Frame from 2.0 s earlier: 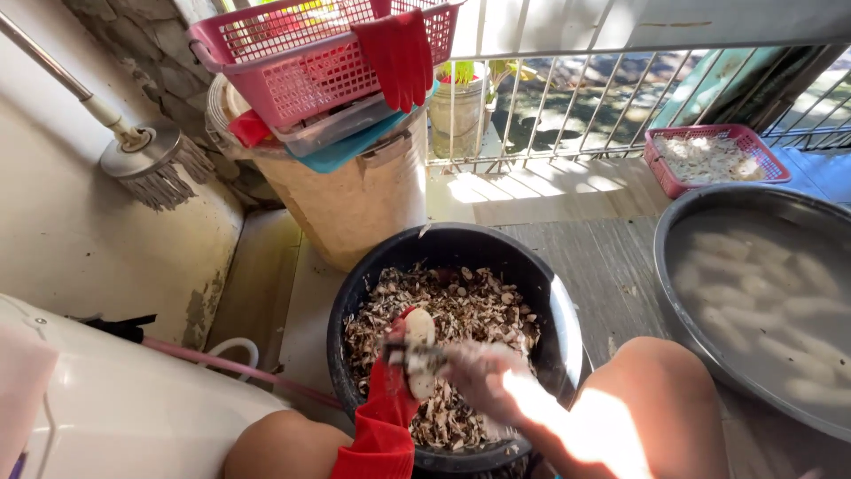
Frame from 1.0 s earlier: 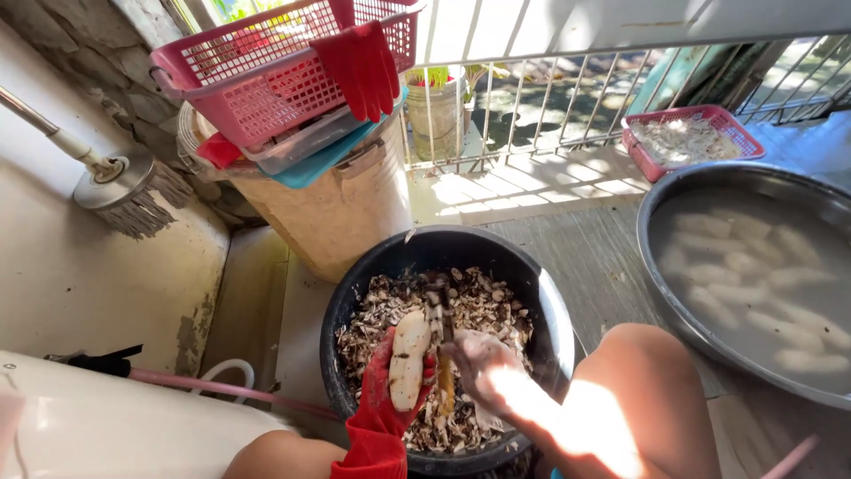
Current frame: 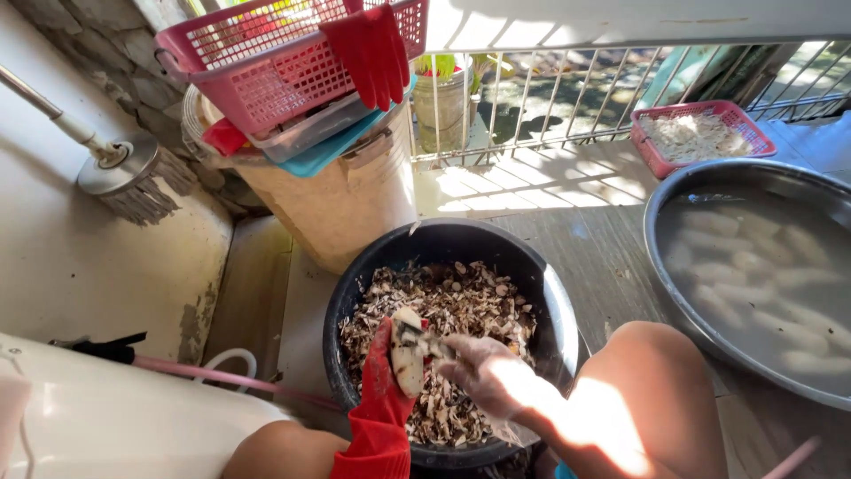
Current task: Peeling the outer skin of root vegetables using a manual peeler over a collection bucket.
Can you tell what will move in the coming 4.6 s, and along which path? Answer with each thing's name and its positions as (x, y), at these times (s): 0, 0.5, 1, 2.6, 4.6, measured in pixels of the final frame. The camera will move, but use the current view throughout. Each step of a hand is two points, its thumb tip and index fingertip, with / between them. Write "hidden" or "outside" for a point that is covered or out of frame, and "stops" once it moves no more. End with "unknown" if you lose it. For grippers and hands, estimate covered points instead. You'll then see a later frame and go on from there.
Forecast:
pale root vegetable: (407, 353) (402, 349) (403, 351) (401, 351) (433, 359)
metal hand peeler: (428, 346) (431, 363) (442, 343) (442, 340) (454, 320)
left hand: (385, 319)/(413, 309) (382, 318)/(402, 308) (382, 321)/(399, 309) (381, 320)/(393, 311) (409, 326)/(432, 329)
right hand: (437, 358)/(442, 350) (493, 370)/(460, 366) (470, 362)/(464, 346) (455, 358)/(465, 372) (463, 346)/(458, 325)

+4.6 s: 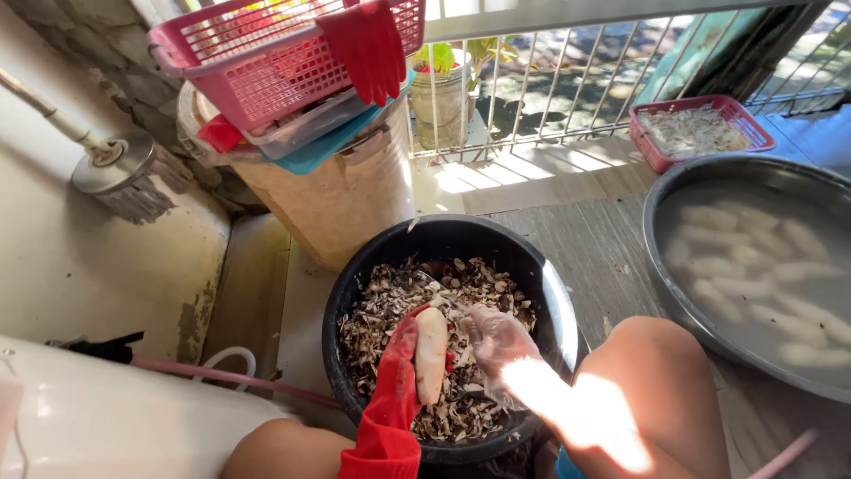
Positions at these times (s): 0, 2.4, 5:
metal hand peeler: (452, 314) (433, 324) (440, 303)
left hand: (406, 321)/(430, 324) (402, 320)/(421, 337) (395, 317)/(416, 306)
right hand: (461, 340)/(456, 319) (444, 338)/(444, 327) (451, 319)/(448, 338)

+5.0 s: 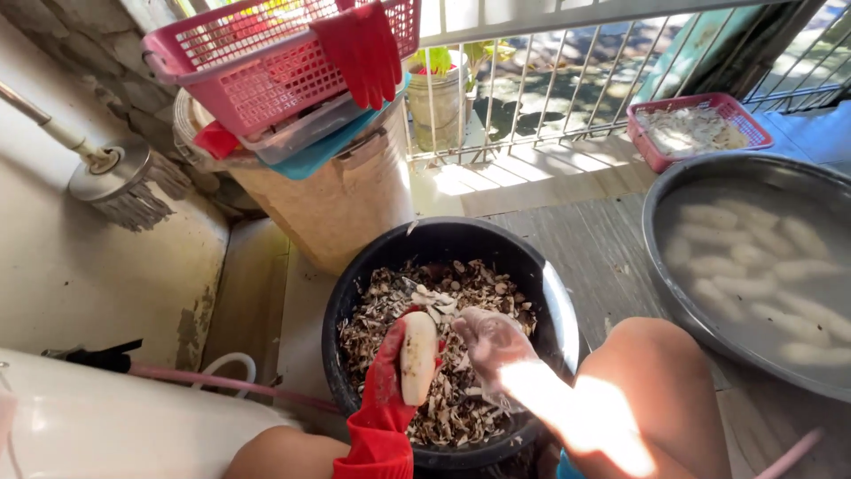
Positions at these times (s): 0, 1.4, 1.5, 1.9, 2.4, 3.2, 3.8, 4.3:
pale root vegetable: (418, 358) (406, 354) (401, 349) (410, 359) (414, 354) (400, 352) (414, 371) (401, 356)
metal hand peeler: (441, 309) (434, 318) (416, 349) (432, 323) (412, 356) (401, 379) (427, 328) (449, 312)
left hand: (396, 323)/(417, 312) (387, 329)/(395, 311) (392, 336)/(390, 313) (391, 335)/(405, 324) (405, 330)/(421, 330) (382, 325)/(408, 326) (393, 335)/(403, 331) (378, 324)/(391, 308)
right hand: (453, 326)/(450, 345) (444, 333)/(452, 357) (438, 355)/(444, 373) (444, 339)/(431, 337) (444, 357)/(439, 364) (460, 334)/(442, 348) (443, 342)/(435, 344) (464, 326)/(457, 349)

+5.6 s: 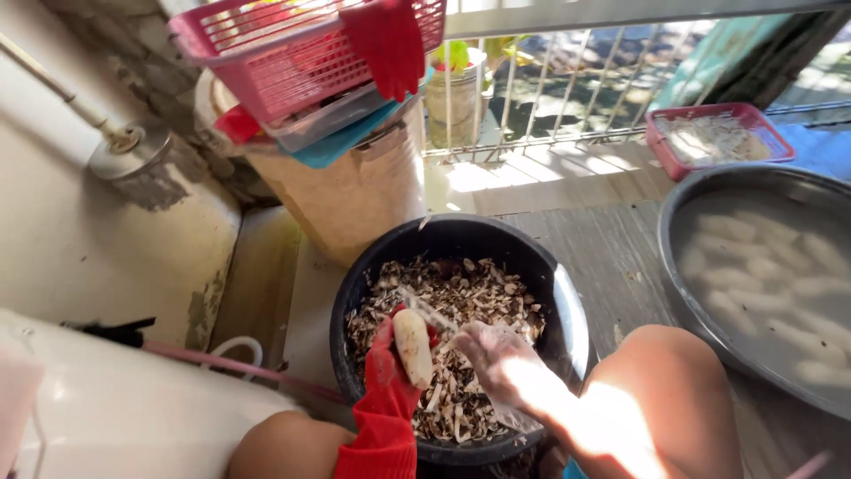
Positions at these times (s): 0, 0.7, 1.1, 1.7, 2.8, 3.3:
metal hand peeler: (433, 317) (410, 356) (412, 362) (421, 338) (421, 330) (410, 352)
left hand: (383, 327)/(402, 311) (396, 338)/(403, 315) (394, 331)/(407, 319) (379, 319)/(391, 304) (386, 326)/(399, 313) (376, 317)/(392, 304)
right hand: (454, 344)/(451, 359) (445, 363)/(439, 377) (441, 374)/(436, 380) (443, 357)/(453, 377) (443, 351)/(449, 359) (441, 368)/(435, 372)

